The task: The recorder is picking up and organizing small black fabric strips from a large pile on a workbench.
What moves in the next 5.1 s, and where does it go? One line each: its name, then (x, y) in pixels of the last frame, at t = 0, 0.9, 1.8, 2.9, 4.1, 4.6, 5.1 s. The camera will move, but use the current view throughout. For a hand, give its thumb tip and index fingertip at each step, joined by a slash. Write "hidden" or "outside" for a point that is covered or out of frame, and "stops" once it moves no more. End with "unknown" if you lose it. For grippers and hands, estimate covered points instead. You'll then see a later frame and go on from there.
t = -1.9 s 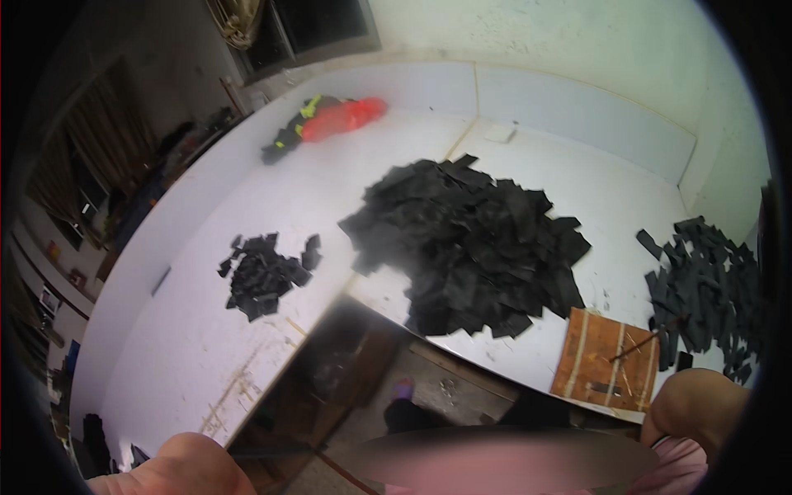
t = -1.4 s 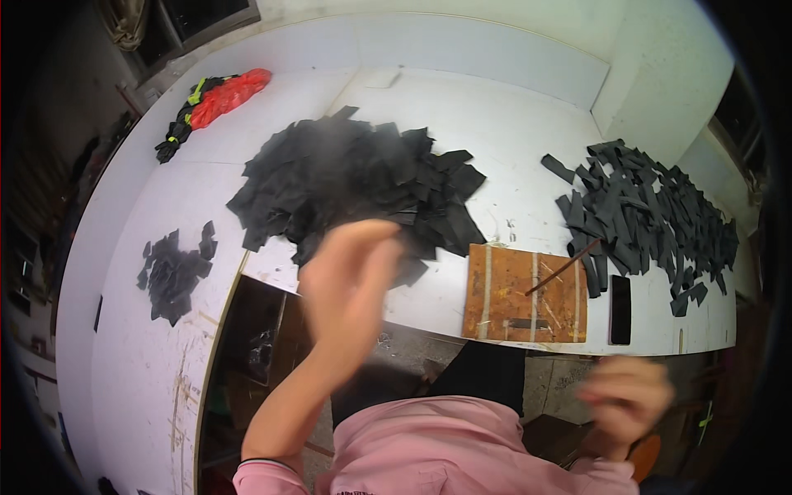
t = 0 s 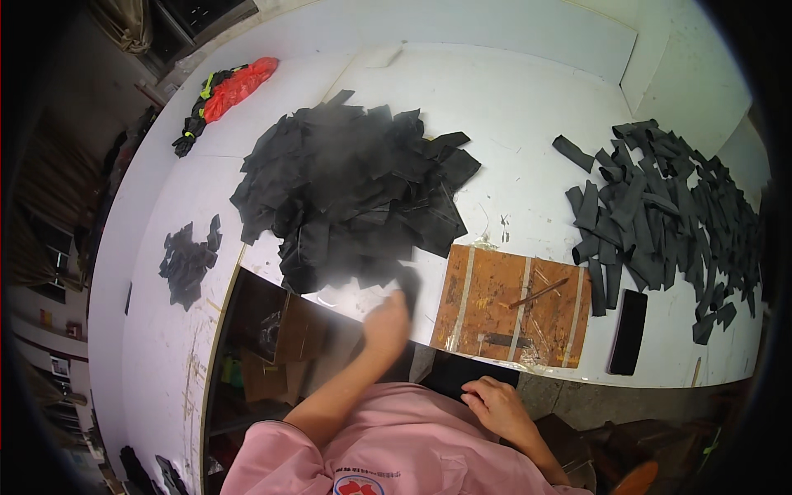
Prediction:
black fabric strip: hidden hidden hidden (312, 289) (431, 286) (453, 310) (477, 322)
left hand: (397, 305)/(394, 304) (317, 300)/(311, 300) (314, 240)/(305, 230) (300, 290)/(296, 294) (322, 256)/(301, 248) (442, 307)/(444, 302) (465, 320)/(463, 320)
right hand: (467, 399)/(468, 391) (485, 385)/(489, 376) (486, 378)/(491, 371) (437, 328)/(436, 323) (429, 280)/(443, 291) (445, 317)/(456, 315) (487, 341)/(488, 329)

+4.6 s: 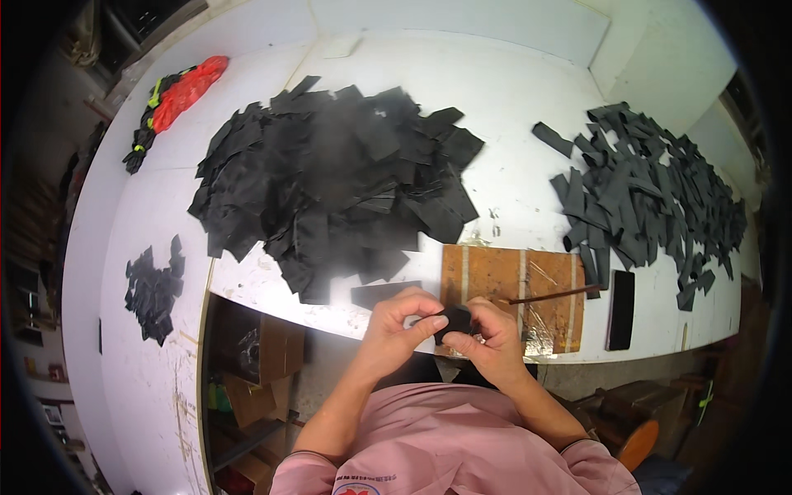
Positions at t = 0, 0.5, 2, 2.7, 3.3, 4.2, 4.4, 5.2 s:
black fabric strip: (454, 324) (481, 333) (516, 358) (562, 285) (539, 300) (532, 285) (537, 290) (561, 272)
left hand: (443, 322)/(444, 316) (472, 334)/(468, 334) (509, 366)/(521, 332) (539, 270)/(566, 254) (525, 296)/(540, 277) (527, 294)/(531, 278) (559, 298)/(562, 279) (492, 269)/(497, 256)
right hand: (448, 333)/(458, 329) (490, 348)/(493, 338) (538, 339)/(528, 344) (581, 262)/(569, 282) (548, 280)/(541, 298) (538, 312)/(555, 300) (539, 308)/(550, 299) (550, 311)/(567, 318)

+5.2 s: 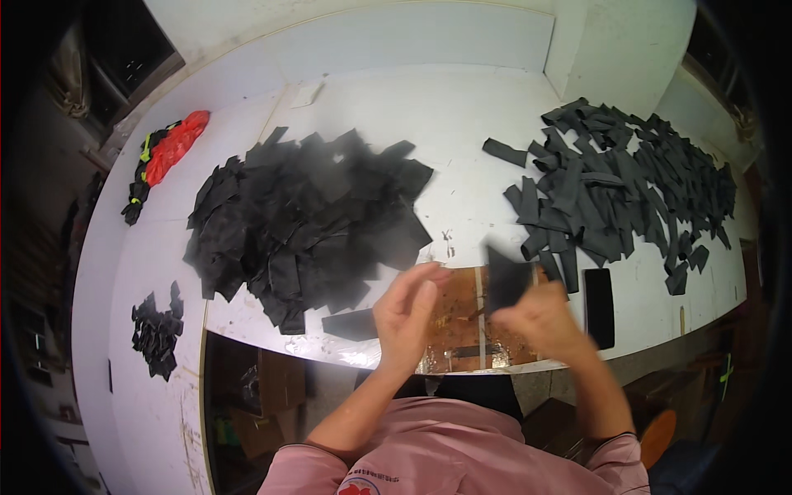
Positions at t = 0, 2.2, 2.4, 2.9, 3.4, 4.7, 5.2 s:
black fabric strip: (350, 325) (429, 342) (432, 362) (442, 347) (430, 360) (441, 385) (496, 347)
left hand: (430, 285)/(436, 272) (414, 333)/(413, 327) (423, 345)/(426, 335) (421, 346)/(418, 345) (426, 353)/(424, 356) (439, 389)/(454, 348) (486, 328)/(484, 316)
right hand: (497, 319)/(518, 324) (431, 348)/(441, 348) (441, 359)/(436, 353) (435, 354)/(454, 356) (442, 368)/(449, 360) (461, 354)/(458, 361) (509, 323)/(516, 329)

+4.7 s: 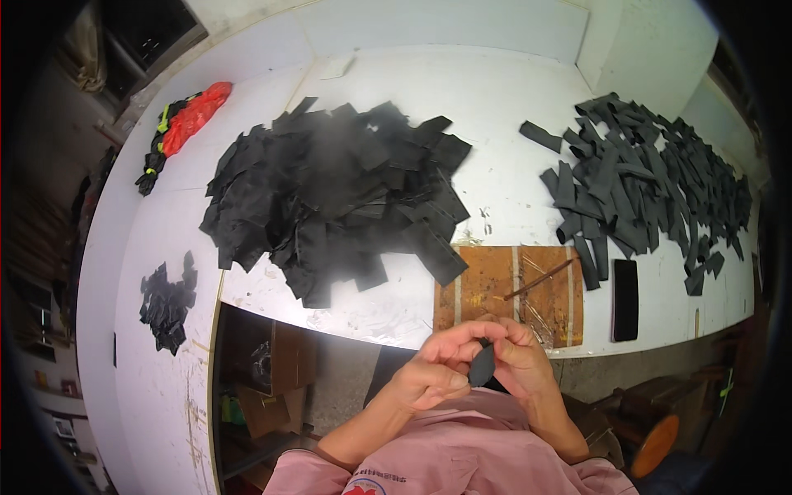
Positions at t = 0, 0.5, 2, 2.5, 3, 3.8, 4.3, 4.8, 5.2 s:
black fabric strip: (483, 364) (549, 315) (531, 279) (525, 271) (539, 279) (523, 279) (628, 158) hidden hidden
black fabric strip: (436, 252) (436, 252) (436, 252) (436, 252) (436, 252) (436, 252) (433, 258) (460, 339) (485, 327)
left hand: (477, 369)/(493, 326) (542, 299)/(539, 287) (521, 272)/(525, 250) (537, 281)/(537, 262) (543, 278)/(548, 260) (533, 271)/(543, 262) (417, 250)/(405, 248) (464, 325)/(458, 314) (468, 320)/(466, 324)
right hand: (499, 333)/(494, 341) (561, 295)/(567, 302) (528, 286)/(537, 258) (523, 289)/(537, 284) (521, 287)/(527, 280) (513, 296)/(521, 272) (603, 210)/(589, 211) (477, 327)/(481, 317) (499, 334)/(500, 325)

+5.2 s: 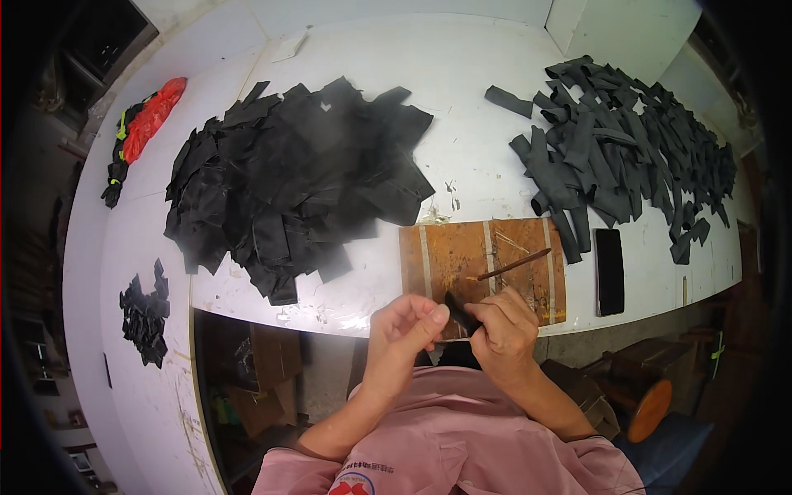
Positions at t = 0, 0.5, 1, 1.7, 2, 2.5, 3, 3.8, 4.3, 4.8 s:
black fabric strip: (460, 314) (448, 307) (443, 315) (512, 309) (502, 253) (500, 270) (487, 255) (485, 250) (489, 255) (512, 265)
left hand: (439, 311)/(438, 313) (446, 321)/(443, 314) (430, 315)/(433, 294) (504, 291)/(508, 270) (477, 241)/(500, 221) (496, 270)/(493, 243) (475, 255)/(480, 246) (499, 245)/(509, 232) (477, 223)/(490, 224) (516, 257)/(520, 245)
right hand: (476, 320)/(476, 312) (459, 327)/(460, 310) (457, 322)/(454, 325) (540, 288)/(538, 294) (526, 235)/(520, 253) (502, 253)/(501, 264) (490, 284)/(515, 267) (498, 275)/(510, 270) (508, 298)/(520, 259) (507, 280)/(523, 265)

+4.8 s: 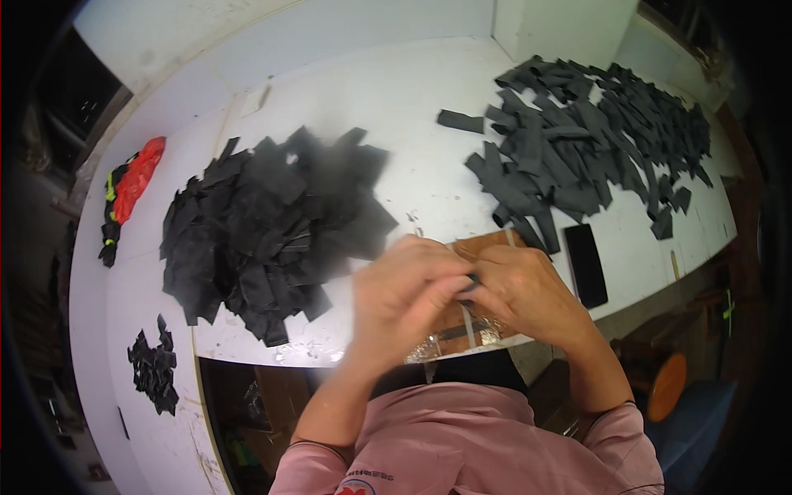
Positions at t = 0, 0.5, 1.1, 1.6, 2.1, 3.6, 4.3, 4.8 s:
black fabric strip: (468, 283) (518, 99) (471, 129) stops
black fabric strip: (368, 238) (374, 232) (379, 290) (402, 307) (399, 308) (392, 328) (395, 338) (434, 361)
left hand: (458, 279)/(459, 268) (373, 246)/(365, 234) (375, 331)/(383, 324) (387, 355)/(379, 333) (395, 353)/(391, 341) (382, 337)/(379, 333) (386, 347)/(384, 325) (415, 359)/(427, 331)
right hand: (463, 299)/(478, 282) (541, 155)/(532, 165) (401, 307)/(398, 314) (400, 292)/(404, 307) (402, 290)/(400, 303) (401, 333)/(402, 326) (412, 334)/(407, 329) (437, 328)/(438, 336)

